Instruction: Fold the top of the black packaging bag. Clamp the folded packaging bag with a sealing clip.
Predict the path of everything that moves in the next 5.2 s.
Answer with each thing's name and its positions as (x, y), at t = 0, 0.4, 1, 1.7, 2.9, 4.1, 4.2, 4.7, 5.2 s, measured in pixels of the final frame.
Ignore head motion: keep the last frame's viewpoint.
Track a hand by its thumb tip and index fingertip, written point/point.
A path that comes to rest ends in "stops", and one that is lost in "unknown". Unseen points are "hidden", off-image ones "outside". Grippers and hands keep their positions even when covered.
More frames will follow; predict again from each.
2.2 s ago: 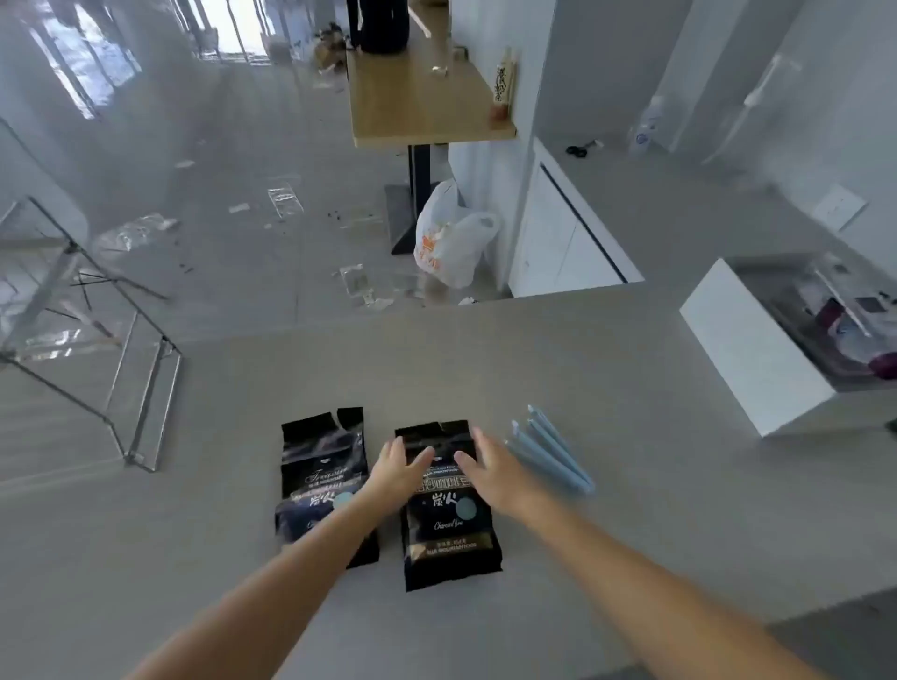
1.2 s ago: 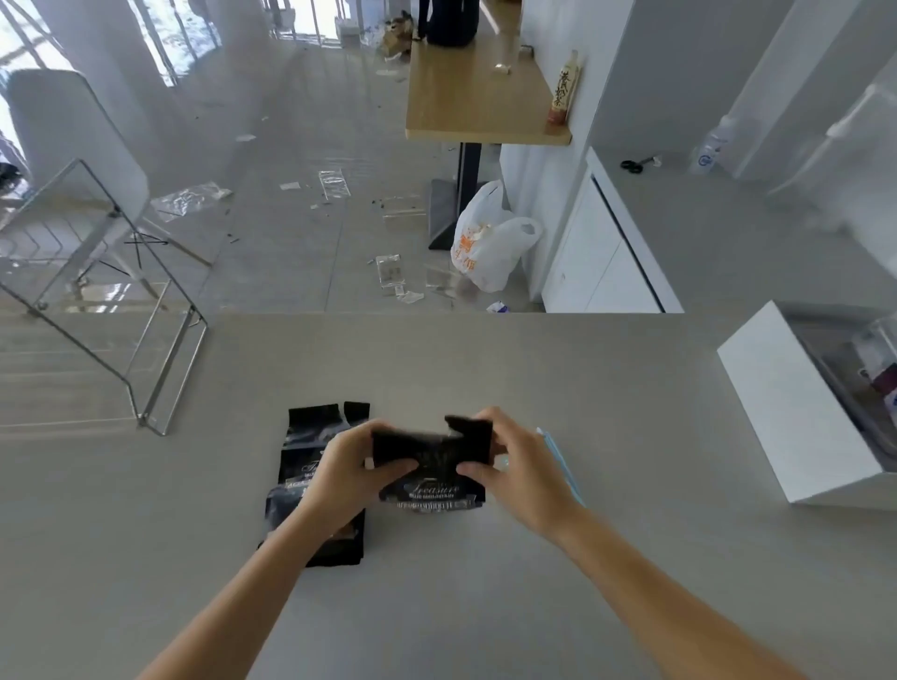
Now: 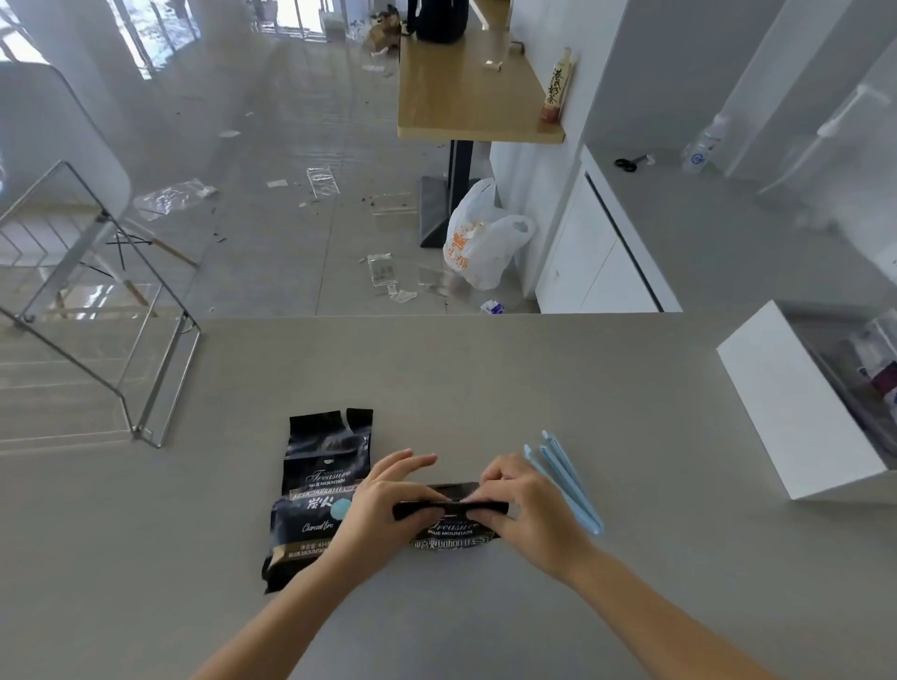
black coffee bag: (453, 519) (454, 513) (452, 524) (448, 524) (444, 523) (428, 530) stops
light blue sealing clip: (565, 478) (565, 478) (565, 478) (560, 473) (444, 478) (429, 478) stops
left hand: (440, 510)/(452, 493) (445, 497)/(445, 495) (453, 499)/(453, 496) (446, 507)/(443, 482) (448, 495)/(436, 477) (377, 484)/(394, 479) (378, 483)/(396, 477) (378, 476)/(406, 481) (378, 474)/(406, 481)
right hand: (469, 511)/(461, 498) (466, 488)/(466, 486) (498, 460)/(485, 483) (571, 499)/(572, 498) (470, 488)/(455, 455) (376, 492)/(397, 481) stops

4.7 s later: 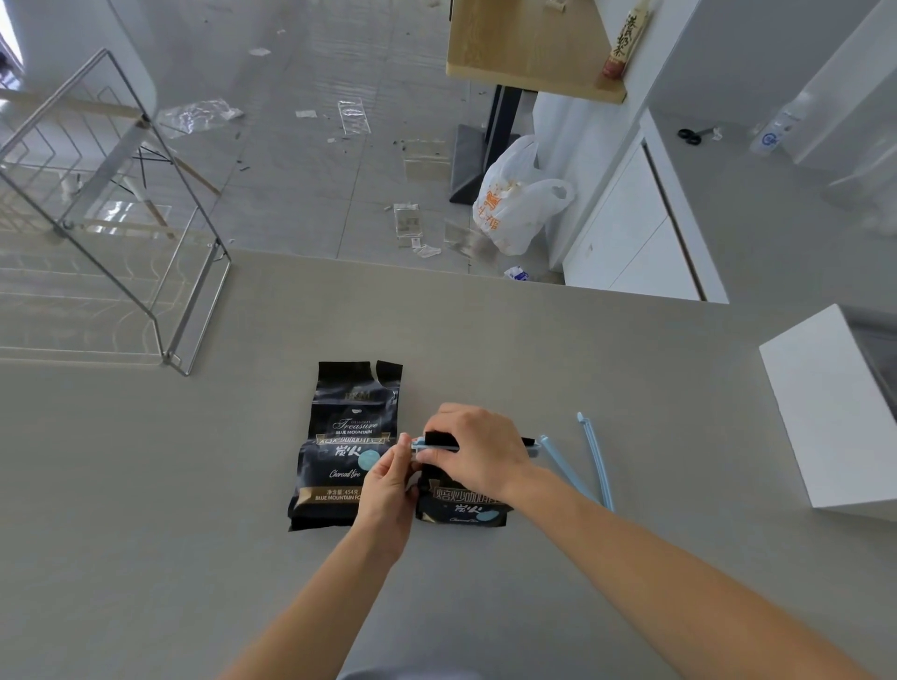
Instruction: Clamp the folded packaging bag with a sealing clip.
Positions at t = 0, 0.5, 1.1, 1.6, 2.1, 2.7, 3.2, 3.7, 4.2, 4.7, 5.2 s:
black coffee bag: (460, 498) (459, 497) (462, 500) (463, 499) (457, 500) (451, 494) (474, 494) (481, 498) (481, 500) (460, 488) (451, 456)
light blue sealing clip: (468, 449) (469, 448) (447, 448) (432, 448) hidden hidden (493, 460) (507, 469) (487, 469) (469, 469) (452, 421)
left hand: (412, 435)/(437, 443) (412, 433)/(437, 443) (413, 432)/(433, 447) (421, 434)/(437, 451) (433, 436)/(450, 445) (421, 438)/(436, 449) (511, 459)/(510, 440) (507, 463)/(502, 462) (515, 465)/(512, 466) (445, 480)/(447, 439) (436, 441)/(434, 410)
right hand: (412, 449)/(426, 442) (413, 446)/(430, 444) (411, 447)/(428, 444) (412, 455)/(426, 445) (426, 447)/(443, 450) (422, 456)/(435, 453) (511, 460)/(513, 450) (512, 471)/(513, 464) (509, 472)/(515, 467) (488, 499)/(486, 451) (482, 440)/(477, 418)

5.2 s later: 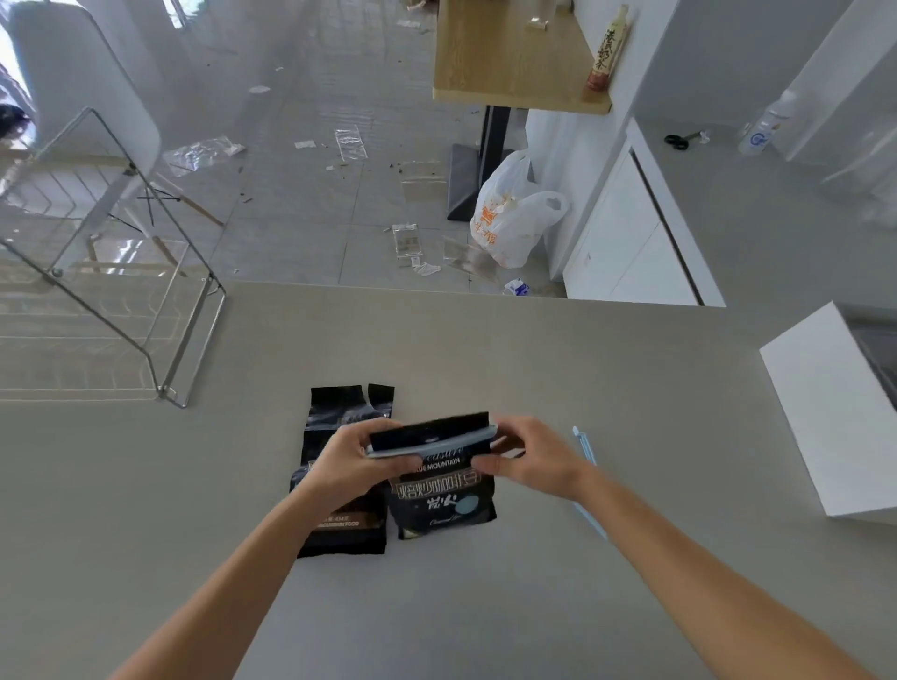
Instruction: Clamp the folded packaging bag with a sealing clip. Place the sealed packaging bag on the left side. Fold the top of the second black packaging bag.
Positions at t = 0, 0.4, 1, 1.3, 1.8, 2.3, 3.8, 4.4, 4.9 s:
black coffee bag: (437, 480) (266, 401) (234, 394) stops
black coffee bag with torn top: (336, 456) (336, 456) (336, 456) (336, 471) (340, 471) (429, 414) (476, 471) stops
light blue sealing clip: (433, 444) (250, 380) (221, 368) stops
light blue sealing clip: (587, 456) (587, 456) (587, 456) (587, 456) (587, 456) (587, 456) (587, 456) (544, 429) (490, 452)
left hand: (421, 465)/(420, 433) (231, 398)/(230, 392) (198, 383)/(196, 370) (213, 394)/(189, 394) (317, 443)/(317, 454) (406, 415)/(380, 377) (453, 447)/(458, 447) (450, 461)/(453, 447) (452, 462)/(455, 451)
right hand: (469, 461)/(463, 440) (299, 392)/(299, 359) (285, 385)/(287, 358) (374, 397)/(385, 380) (391, 440)/(404, 424) (478, 420)/(461, 402) (562, 444)/(560, 438) (572, 473)/(572, 464) (523, 458)/(519, 426)

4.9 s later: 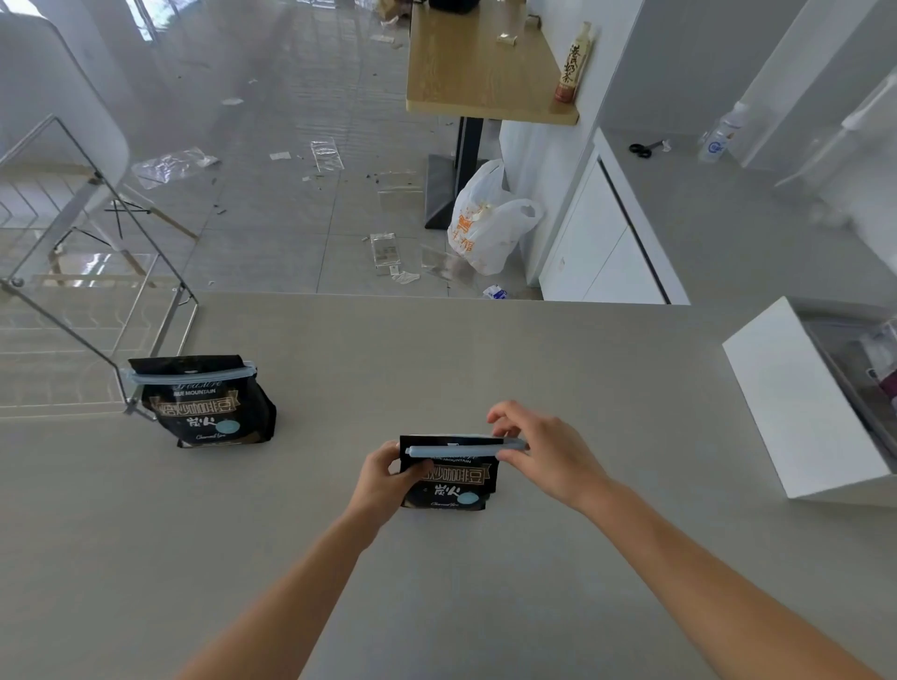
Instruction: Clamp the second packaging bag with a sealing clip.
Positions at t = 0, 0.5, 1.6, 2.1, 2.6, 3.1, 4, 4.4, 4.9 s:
black coffee bag with torn top: (448, 474) (443, 476) (426, 478) (426, 480) (427, 483) (425, 481) (432, 483) (418, 493) (454, 491)
light blue sealing clip: (464, 449) (434, 448) (448, 444) (450, 445) (449, 450) (448, 447) (452, 455) (456, 455) (462, 456)
left hand: (429, 462)/(430, 451) (433, 463)/(432, 446) (399, 447)/(394, 448) (398, 450)/(391, 455) (396, 455)/(388, 463) (391, 455)/(388, 458) (402, 452)/(415, 449) (393, 464)/(403, 465) (470, 461)/(469, 452)
right hand: (497, 454)/(491, 422) (438, 461)/(434, 426) (395, 440)/(398, 431) (398, 443)/(400, 437) (396, 450)/(399, 442) (394, 447)/(395, 444) (400, 458)/(406, 456) (393, 469)/(394, 462) (467, 473)/(467, 460)

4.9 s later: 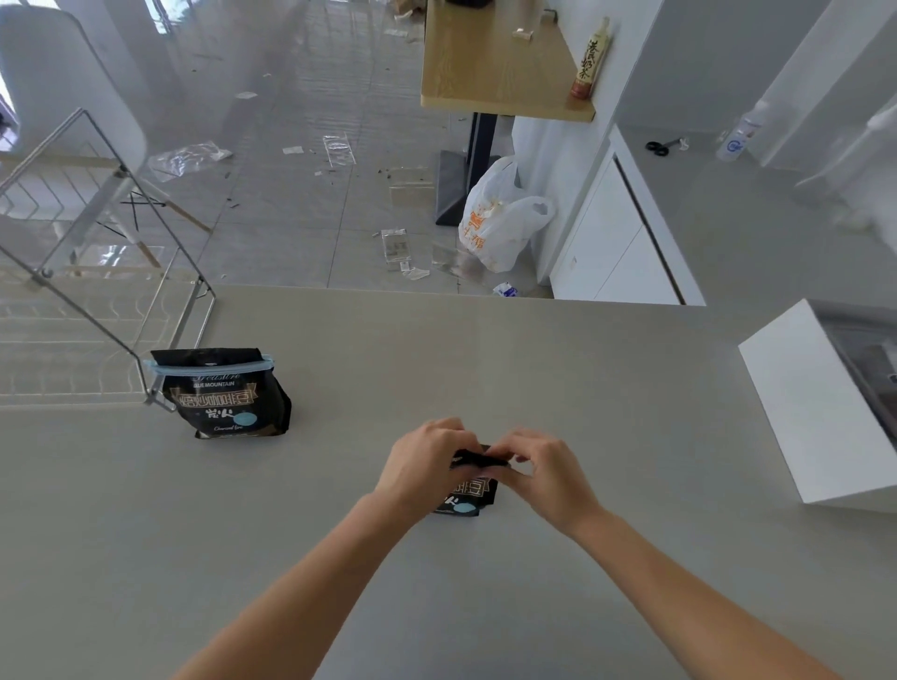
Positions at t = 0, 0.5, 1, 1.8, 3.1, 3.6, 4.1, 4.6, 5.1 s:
black coffee bag with torn top: (468, 488) (479, 465) (484, 476) (438, 480) (485, 477) (483, 477) (432, 477) (439, 474) (451, 473)
light blue sealing clip: (476, 453) (482, 454) (490, 464) (426, 465) (475, 461) (474, 477) (422, 460) (423, 453) (449, 463)
left hand: (485, 459)/(484, 450) (479, 457)/(481, 453) (486, 459)/(484, 459) (428, 466)/(439, 448) (493, 449)/(488, 442) (499, 471)/(498, 469) (422, 461)/(431, 441) (425, 457)/(438, 445) (426, 484)/(427, 448)
right hand: (482, 471)/(481, 458) (495, 456)/(488, 446) (486, 466)/(491, 462) (425, 461)/(427, 445) (493, 469)/(497, 459) (489, 482)/(489, 470) (416, 450)/(411, 442) (423, 444)/(415, 441) (487, 498)/(478, 448)

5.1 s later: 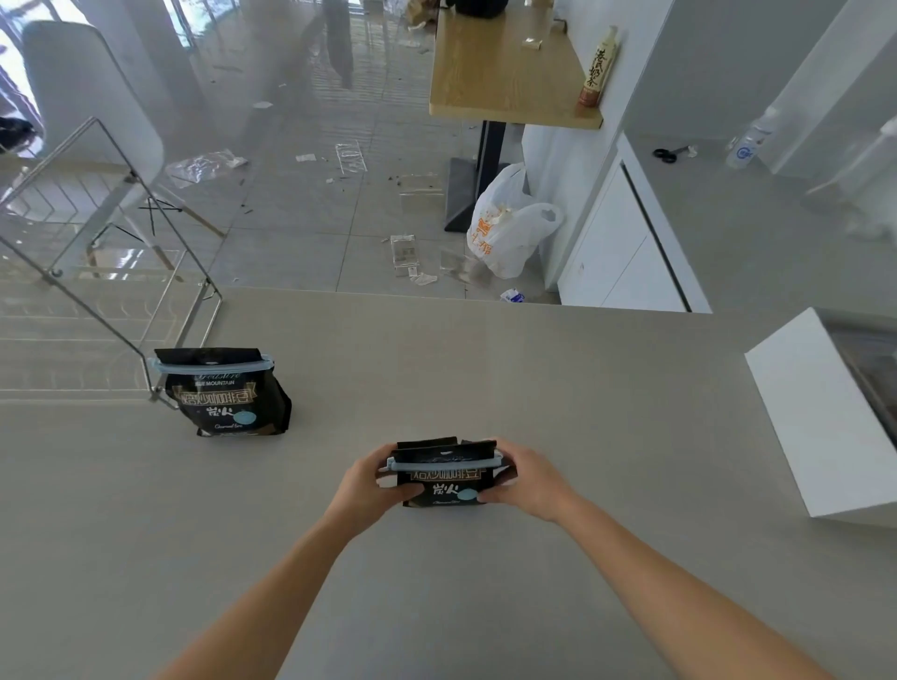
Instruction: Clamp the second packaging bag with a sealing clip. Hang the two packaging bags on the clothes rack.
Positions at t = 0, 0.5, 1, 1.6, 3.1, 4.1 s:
black coffee bag: (224, 393) (224, 393) (224, 393) (217, 392) outside outside
black coffee bag with torn top: (446, 474) (448, 471) (376, 464) (32, 413) outside outside
light blue sealing clip: (213, 367) (213, 367) (213, 367) (223, 366) outside outside
light blue sealing clip: (444, 464) (446, 461) (370, 445) (7, 391) outside outside
left hand: (421, 485)/(422, 448) (424, 470)/(420, 443) (361, 473)/(343, 444) (22, 432)/(26, 396) outside outside
right hand: (481, 501)/(474, 451) (468, 485)/(469, 449) (399, 462)/(405, 452) (209, 386)/(255, 335) outside outside

